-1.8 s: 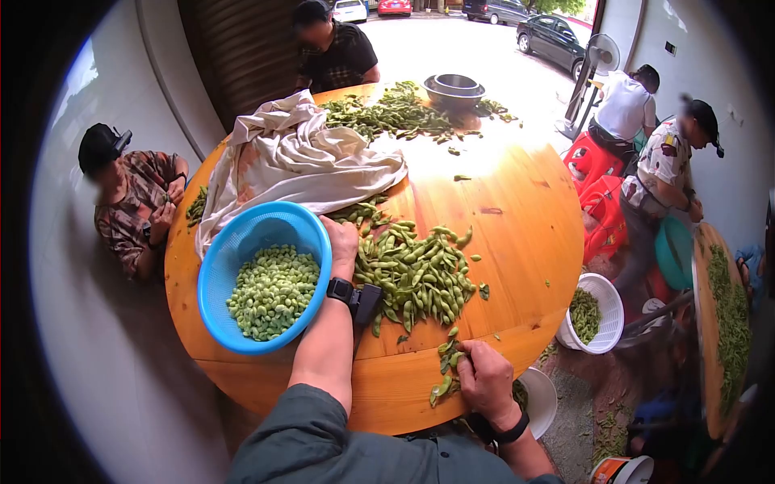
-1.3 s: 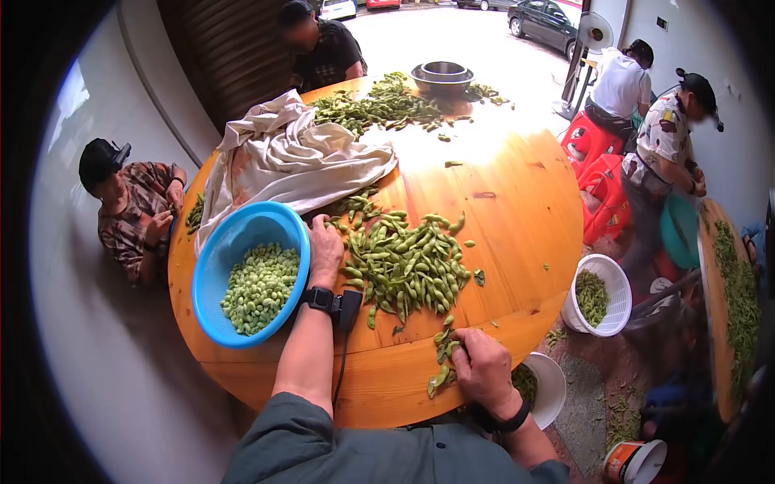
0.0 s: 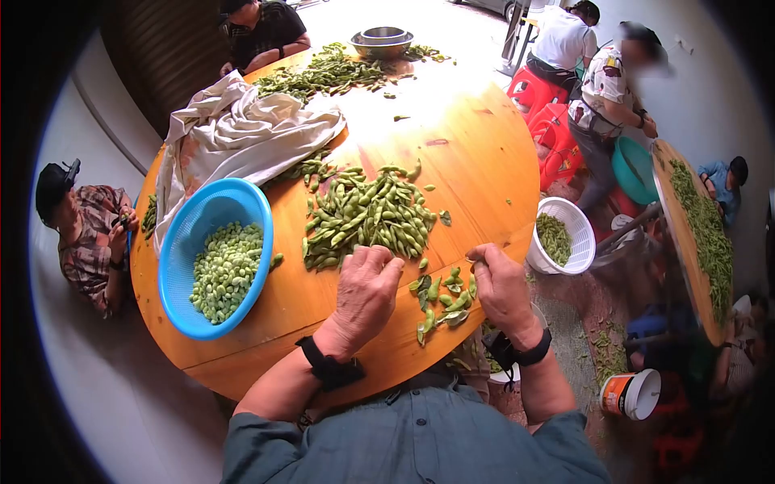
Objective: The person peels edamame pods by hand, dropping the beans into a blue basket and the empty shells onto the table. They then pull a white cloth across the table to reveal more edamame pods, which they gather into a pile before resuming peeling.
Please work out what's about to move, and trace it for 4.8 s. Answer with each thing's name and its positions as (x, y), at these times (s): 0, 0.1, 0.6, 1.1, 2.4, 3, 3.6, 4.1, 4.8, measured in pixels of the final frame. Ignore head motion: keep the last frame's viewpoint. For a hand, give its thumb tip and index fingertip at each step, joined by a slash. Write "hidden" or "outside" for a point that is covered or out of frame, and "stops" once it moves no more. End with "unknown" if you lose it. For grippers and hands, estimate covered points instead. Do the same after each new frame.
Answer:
small black-handled knife: hidden hidden hidden (450, 295) (429, 303) (428, 300) (419, 304) (437, 284) (414, 306)
green edamame pod: (423, 264) (423, 264) (425, 260) (429, 289) (418, 301) (402, 294) (405, 303) hidden hidden
left hand: (392, 276)/(398, 265) (412, 285)/(415, 275) (424, 268)/(418, 253) (423, 290)/(424, 290) (416, 308)/(413, 299) (398, 289)/(405, 295) (404, 295)/(409, 311) (219, 270)/(215, 278) (310, 297)/(304, 279)
right hand: (481, 265)/(474, 256) (485, 267)/(479, 257) (471, 274)/(465, 261) (448, 293)/(441, 281) (428, 304)/(425, 300) (408, 301)/(416, 298) (409, 304)/(414, 303) (437, 285)/(437, 277) (420, 307)/(408, 295)

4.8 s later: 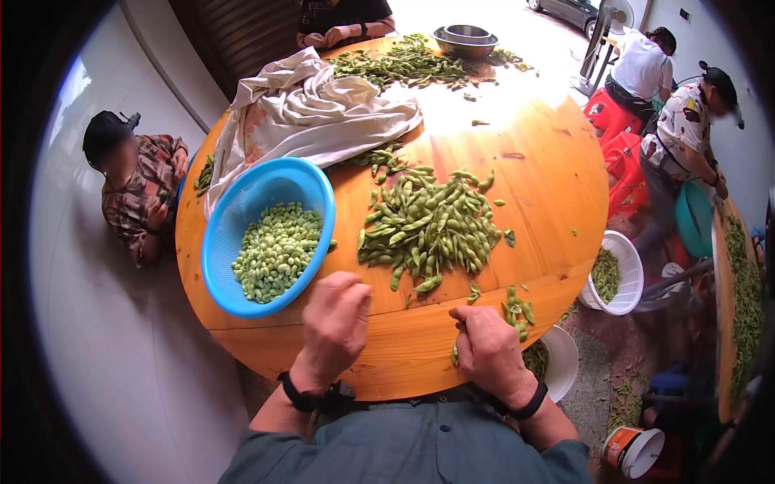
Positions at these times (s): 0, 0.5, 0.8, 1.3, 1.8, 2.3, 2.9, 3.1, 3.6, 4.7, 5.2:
small black-handled knife: (461, 325) hidden hidden hidden (487, 315) (488, 325) (481, 332) (478, 332) (478, 326) (462, 327) (452, 325)
green edamame pod: hidden hidden hidden (411, 237) (460, 310) (466, 319) (455, 328) (454, 332) (454, 324) (444, 320) (442, 324)
left hand: (357, 295)/(355, 276) (376, 268)/(366, 232) (398, 260)/(406, 234) (415, 242)/(412, 234) (450, 315)/(455, 314) (454, 327)/(460, 322) (451, 334)/(451, 324) (446, 335)/(451, 334) (451, 332)/(451, 320) (440, 306)/(456, 312) (427, 294)/(450, 317)
right hand: (467, 327)/(458, 314) (471, 326)/(461, 312) (471, 327)/(463, 313) (468, 329)/(464, 318) (478, 314)/(476, 299) (481, 324)/(482, 311) (476, 330)/(471, 321) (470, 334)/(463, 330) (471, 322)/(467, 317) (444, 325)/(442, 317) (435, 319)/(437, 318)

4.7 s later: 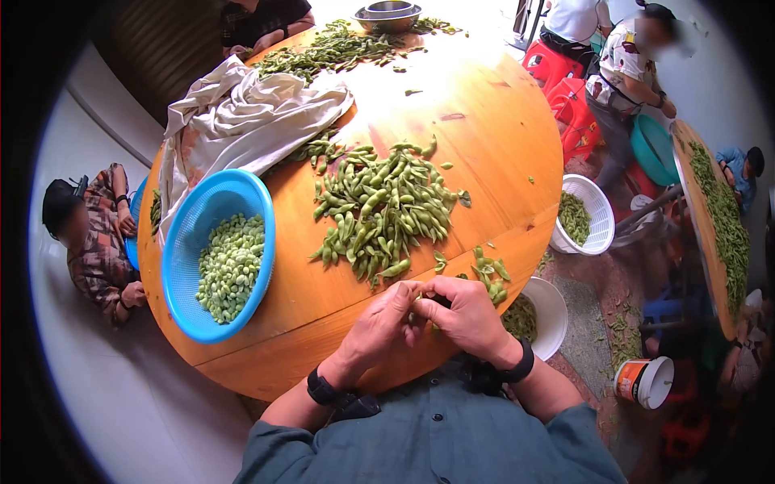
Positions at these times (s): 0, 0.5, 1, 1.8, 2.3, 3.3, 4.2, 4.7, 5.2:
small black-handled knife: (436, 300) (424, 301) (440, 296) (445, 296) (444, 297) (455, 290) (445, 303) (454, 299) (455, 298)
left hand: (407, 284)/(427, 287) (391, 275)/(421, 293) (409, 295)/(416, 299) (417, 311)/(418, 307) (424, 307)/(413, 304) (399, 284)/(415, 292) (417, 298)/(426, 291) (418, 300)/(419, 291) (417, 304)/(418, 300)
right hand: (416, 303)/(412, 295) (405, 299)/(408, 297) (421, 298)/(423, 298) (424, 292)/(426, 287) (422, 292)/(426, 287) (438, 293)/(436, 289) (432, 304)/(440, 302) (435, 300)/(436, 294) (436, 297)/(440, 291)

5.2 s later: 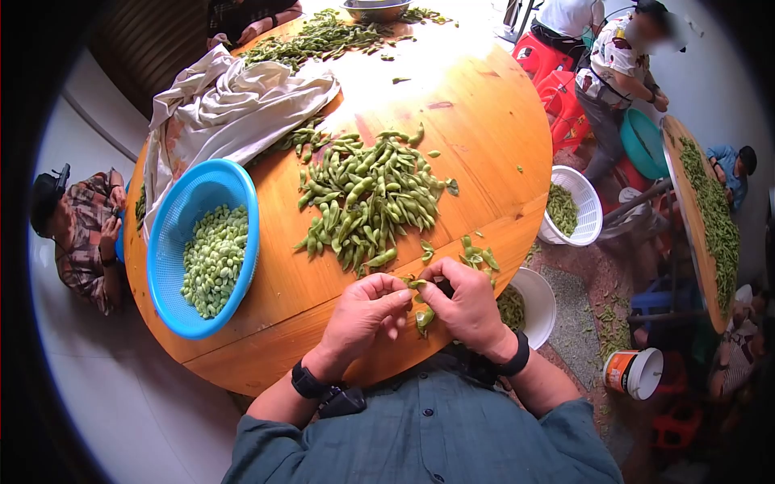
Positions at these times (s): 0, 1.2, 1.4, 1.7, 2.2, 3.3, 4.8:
small black-handled knife: (443, 288) (452, 274) (443, 283) (436, 288) (434, 290) hidden (437, 327)
green edamame pod: (381, 258) (385, 257) (398, 267) (412, 277) (414, 281) (416, 281) (405, 291)
left hand: (404, 295)/(405, 290) (377, 267)/(372, 255) (394, 275)/(389, 272) (414, 289)/(408, 280) (415, 298)/(405, 290) (409, 291)/(409, 278) (394, 283)/(396, 298)
right hand: (424, 286)/(427, 281) (453, 275)/(446, 256) (435, 287)/(426, 275) (429, 291)/(420, 281) (427, 291)/(422, 280) (426, 285)/(423, 292) (414, 297)/(410, 304)

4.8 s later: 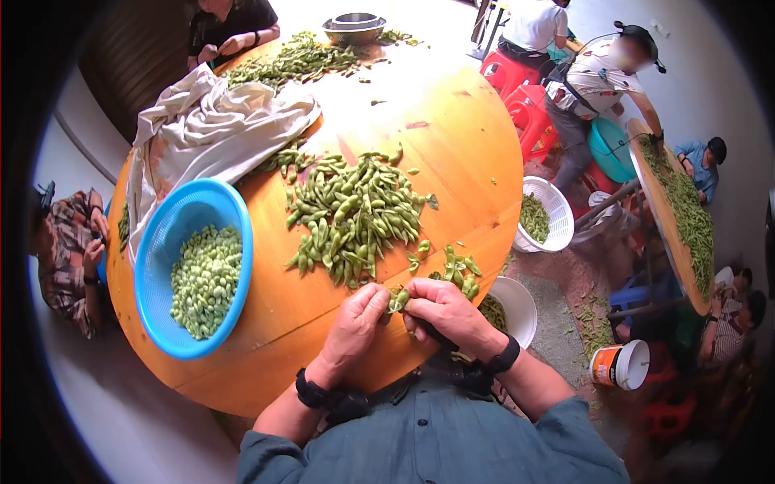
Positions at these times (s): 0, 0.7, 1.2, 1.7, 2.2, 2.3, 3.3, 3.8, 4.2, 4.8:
small black-handled knife: (431, 330) (399, 309) (405, 312) (430, 293) (412, 316) (411, 312) (417, 304) hidden hidden hidden
green edamame pod: (397, 300) (377, 296) (374, 305) (398, 292) (396, 312) (393, 311) (389, 299) (396, 303) (391, 305) hidden
left hand: (387, 292)/(389, 307) (373, 296)/(382, 294) (378, 311)/(387, 301) (377, 307)/(385, 296) (401, 311)/(397, 307) (390, 302)/(389, 302) (388, 299)/(386, 300) (385, 293)/(393, 300) (381, 291)/(389, 306) (327, 291)/(335, 292)
right hand: (407, 304)/(403, 311) (383, 305)/(389, 295) (386, 314)/(385, 300) (418, 291)/(417, 279) (409, 315)/(413, 307) (399, 315)/(403, 305) (398, 304)/(399, 299) (395, 314)/(399, 295) (396, 308)/(402, 304) (421, 290)/(424, 281)

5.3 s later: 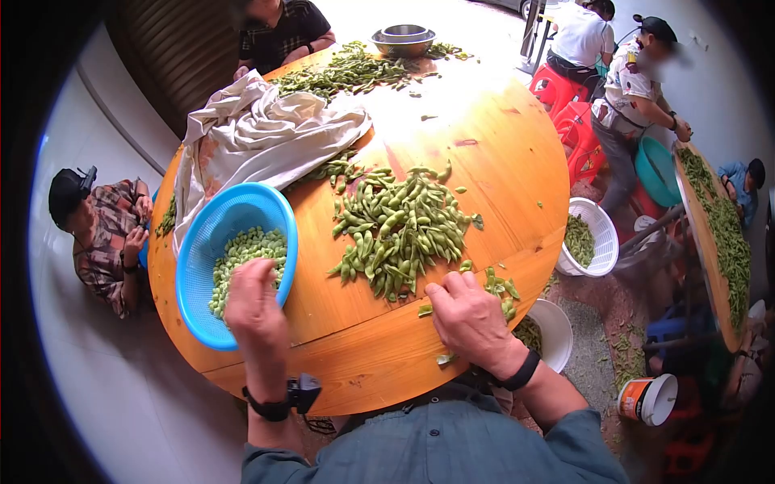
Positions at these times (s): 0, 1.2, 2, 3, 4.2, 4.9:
small black-handled knife: hidden (459, 317) (457, 318) (457, 317) (452, 341) (454, 318)
green edamame pod: hidden (444, 316) (441, 317) (428, 313) (427, 312) (428, 318)
left hand: (267, 276)/(268, 263) (438, 323)/(434, 314) (434, 318)/(432, 312) (420, 307)/(426, 310) (419, 312)/(420, 304) (419, 311)/(429, 315)
right hand: (444, 306)/(437, 294) (457, 318)/(454, 304) (449, 319)/(443, 321) (435, 317)/(441, 314) (433, 301)/(430, 311) (435, 315)/(441, 305)

